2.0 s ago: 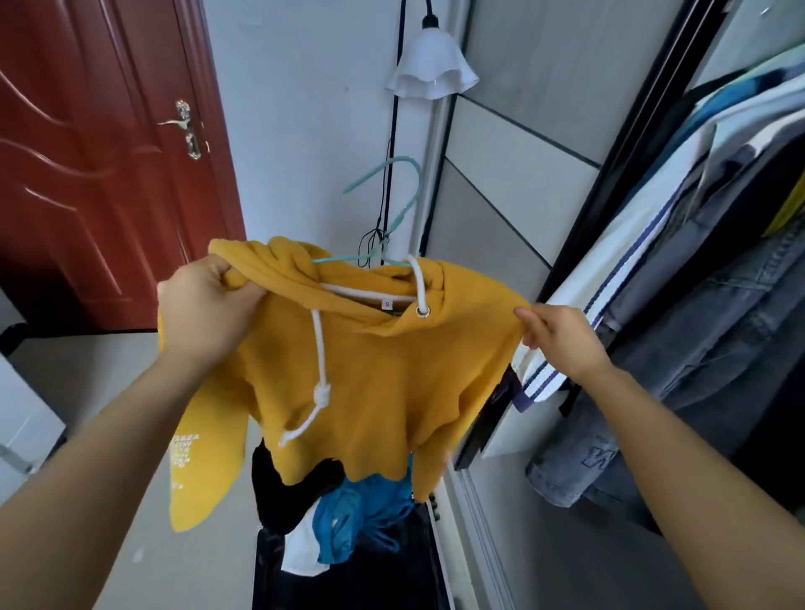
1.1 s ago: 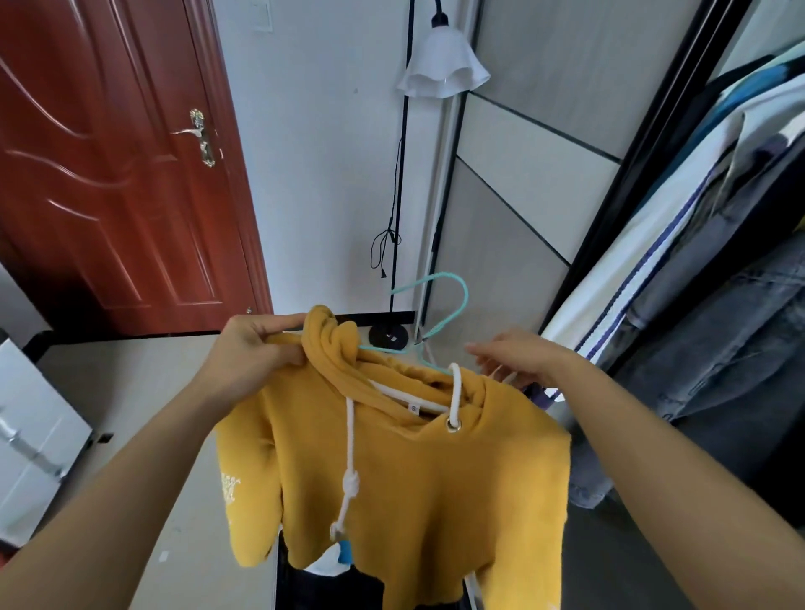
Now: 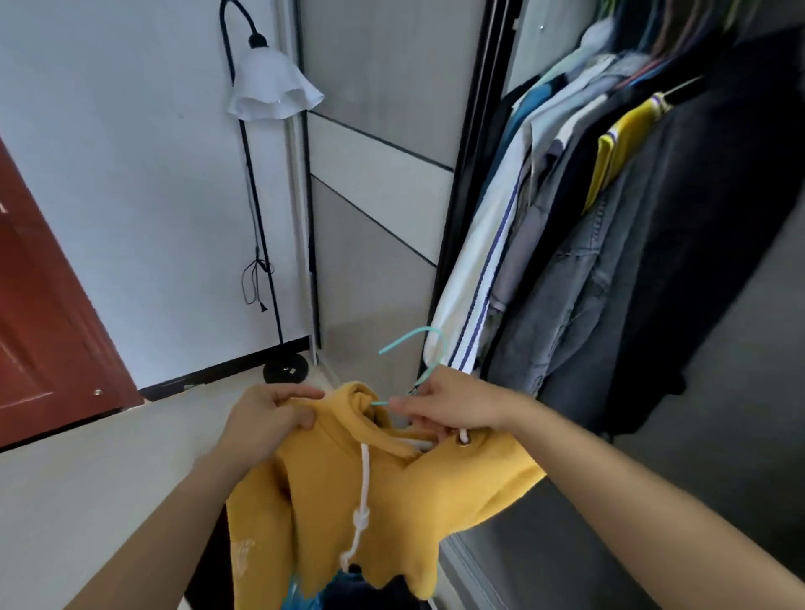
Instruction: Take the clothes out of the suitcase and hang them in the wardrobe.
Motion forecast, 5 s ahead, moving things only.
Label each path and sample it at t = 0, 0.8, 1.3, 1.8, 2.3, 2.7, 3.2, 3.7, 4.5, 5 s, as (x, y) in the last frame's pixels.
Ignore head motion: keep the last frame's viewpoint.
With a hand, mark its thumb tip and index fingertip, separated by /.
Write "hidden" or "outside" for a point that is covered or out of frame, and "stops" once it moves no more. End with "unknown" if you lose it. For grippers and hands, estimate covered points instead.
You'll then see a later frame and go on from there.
yellow hoodie: (365, 491) (758, 509) outside (759, 275) (661, 278) (652, 319) stops
mint green hanger: (415, 387) outside outside outside outside outside hidden hidden hidden hidden
blue sleeveless dress: (302, 596) (302, 596) (302, 596) (302, 596) (302, 596) (302, 596) (302, 596) (302, 596) (319, 528) (326, 503)
left hand: (321, 416)/(331, 396) (647, 271)/(657, 228) (701, 134)/(718, 75) (679, 120)/(712, 77) (665, 127)/(699, 83) (591, 234)/(609, 188) (325, 425)/(326, 408) (306, 545)/(306, 536) (324, 538)/(323, 534) (310, 513)/(316, 520)
right hand: (384, 402)/(424, 431) (769, 291)/outside outside outside (789, 63)/(770, 87) (723, 84)/(743, 64) (422, 393)/(421, 369) (358, 518)/(355, 502) (340, 513)/(338, 522) (344, 458)/(337, 462)

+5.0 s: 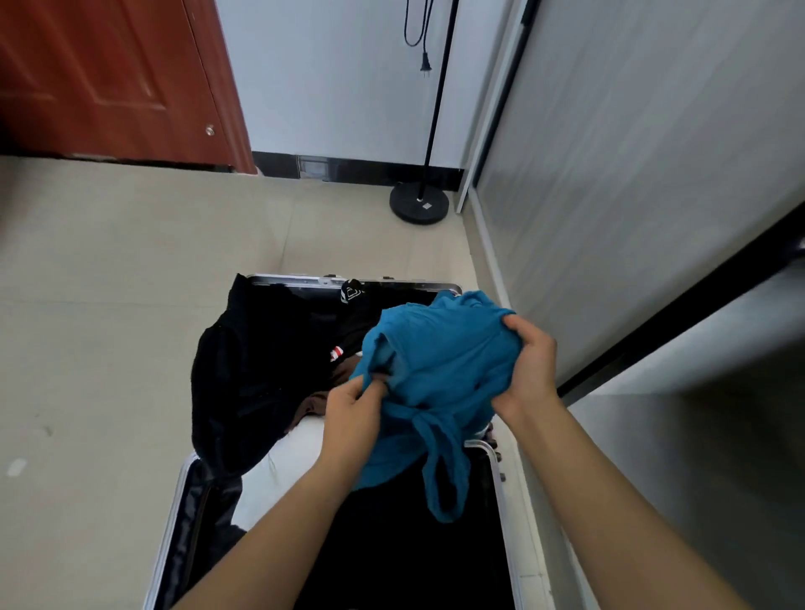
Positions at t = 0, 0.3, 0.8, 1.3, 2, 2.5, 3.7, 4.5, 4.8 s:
blue sleeveless dress: (434, 384) (384, 262) hidden hidden hidden hidden hidden hidden hidden
left hand: (383, 384)/(388, 402) (237, 162)/(263, 164) unknown
right hand: (492, 316)/(477, 315) (503, 169)/(477, 172) unknown

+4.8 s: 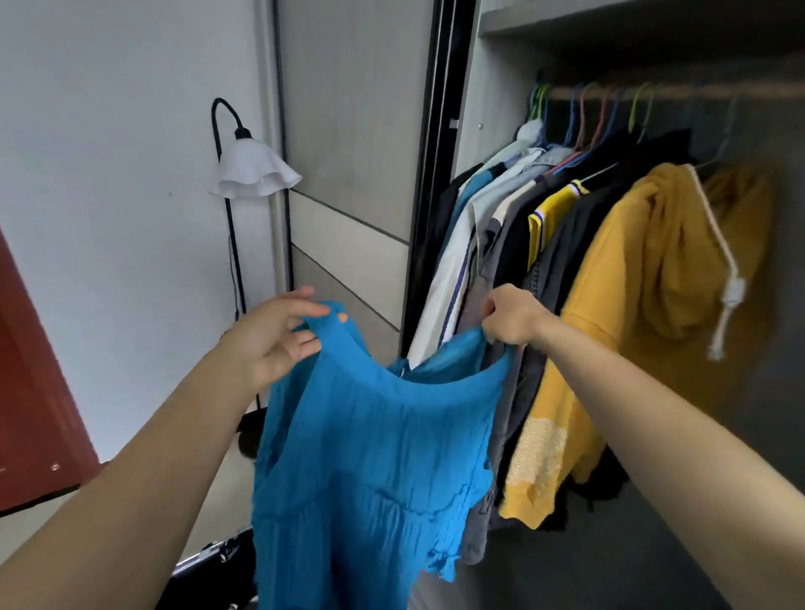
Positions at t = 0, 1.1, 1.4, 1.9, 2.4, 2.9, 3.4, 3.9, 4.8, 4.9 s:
blue sleeveless dress: (371, 472) (675, 384) (644, 374) (583, 382) (505, 450) (448, 444) (441, 483) (423, 495) (445, 551) (462, 563)
purple hanger: hidden outside outside outside (768, 266) (579, 360) (512, 314) (477, 318) (489, 379) (513, 394)
left hand: (329, 315)/(322, 291) (744, 195)/(762, 167) (677, 207)/(713, 182) (626, 235)/(640, 199) (544, 235)/(552, 241) (404, 264)/(404, 262) (366, 322)/(376, 317) (379, 338)/(362, 362) (403, 364)/(405, 367) (442, 375)/(440, 378)
right hand: (489, 329)/(488, 324) outside outside outside (765, 239)/(759, 252) (555, 334)/(562, 364) (484, 284)/(491, 319) (445, 291)/(457, 324) (501, 420)/(506, 428) (520, 443)/(529, 451)

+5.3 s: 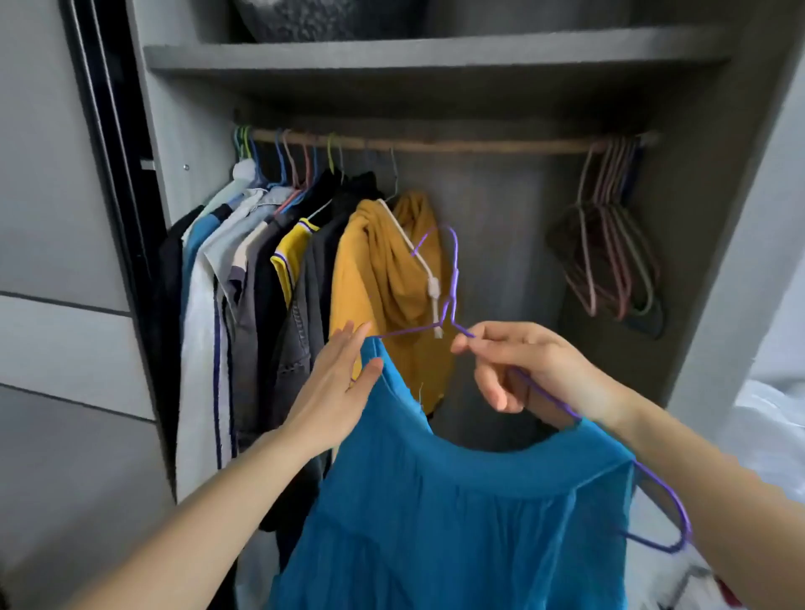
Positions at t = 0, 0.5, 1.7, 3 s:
blue sleeveless dress: (459, 528) (498, 372) (427, 320) (342, 592)
purple hanger: (449, 321) (512, 186) (408, 192) hidden
left hand: (379, 358)/(371, 318) (389, 282)/(379, 250) (354, 245)/(368, 204) outside
right hand: (462, 349)/(452, 357) (500, 188)/(500, 203) (394, 201)/(401, 212) outside

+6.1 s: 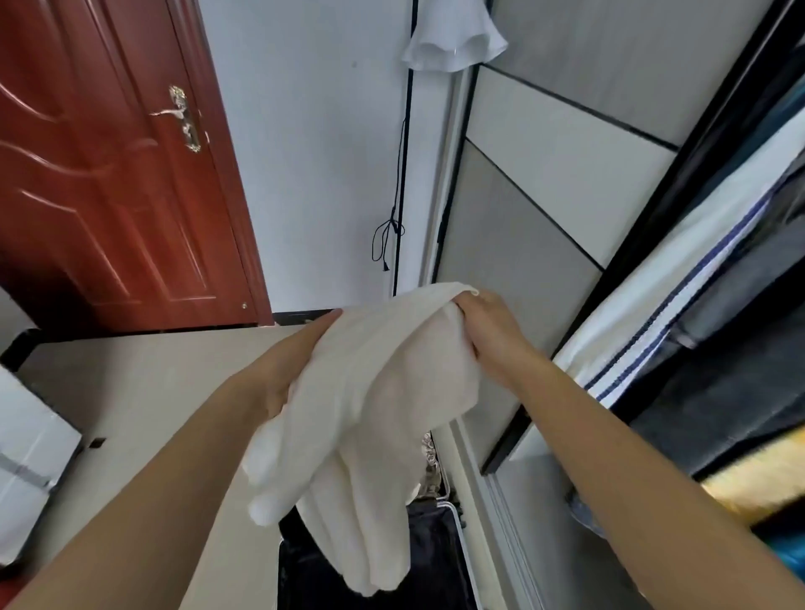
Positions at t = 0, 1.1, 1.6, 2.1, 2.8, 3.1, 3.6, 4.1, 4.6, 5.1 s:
white T-shirt: (371, 421) (690, 450) (651, 434) outside outside outside (731, 447) (720, 464) (662, 421) (664, 459)
left hand: (347, 307)/(365, 332) (507, 300)/(506, 303) (695, 240)/(722, 247) outside outside outside outside (794, 253)/(782, 265) (691, 207)/(697, 214) (494, 268)/(510, 261)
right hand: (451, 292)/(434, 302) outside outside unknown

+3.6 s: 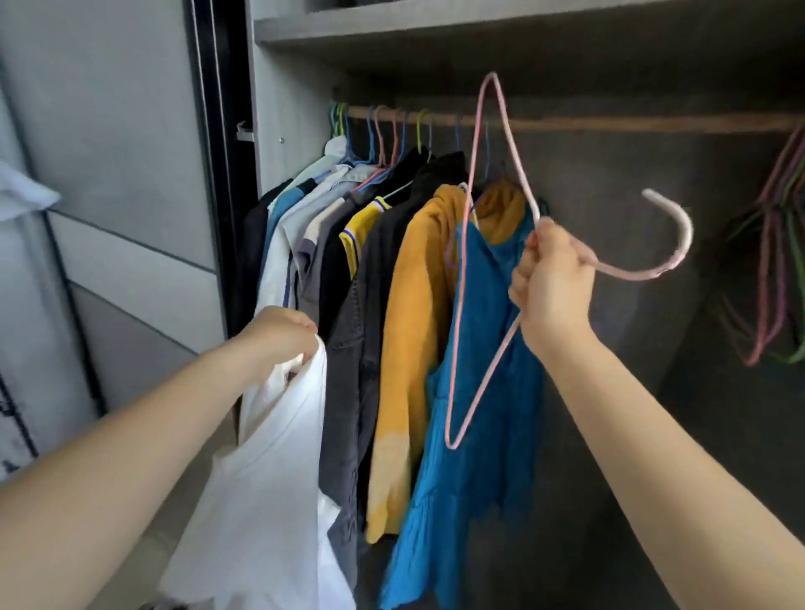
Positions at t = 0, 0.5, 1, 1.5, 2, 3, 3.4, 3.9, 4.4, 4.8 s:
white T-shirt: (270, 503) (283, 515) (233, 510) (237, 546) (231, 558) (201, 581) outside outside (585, 416) (553, 315)
light pink hanger: (553, 252) (427, 308) (336, 375) (313, 395) (235, 355) (164, 358) (263, 434) (469, 321) (628, 165) (599, 138)
left hand: (300, 352)/(311, 346) (263, 338)/(270, 345) (177, 331)/(182, 335) outside/(10, 446) (115, 381)/(123, 386) (84, 411)/(23, 468) (209, 433)/(180, 471) (450, 364)/(448, 330) (499, 264)/(483, 225) (483, 198)/(474, 212)
right hand: (539, 232)/(541, 253) (431, 257)/(426, 280) (310, 351)/(326, 382) (288, 398)/(335, 399) (225, 347)/(253, 369) (326, 433)/(364, 418) (291, 459)/(294, 474) (500, 345)/(461, 367) (597, 191)/(601, 215) (581, 146)/(573, 153)

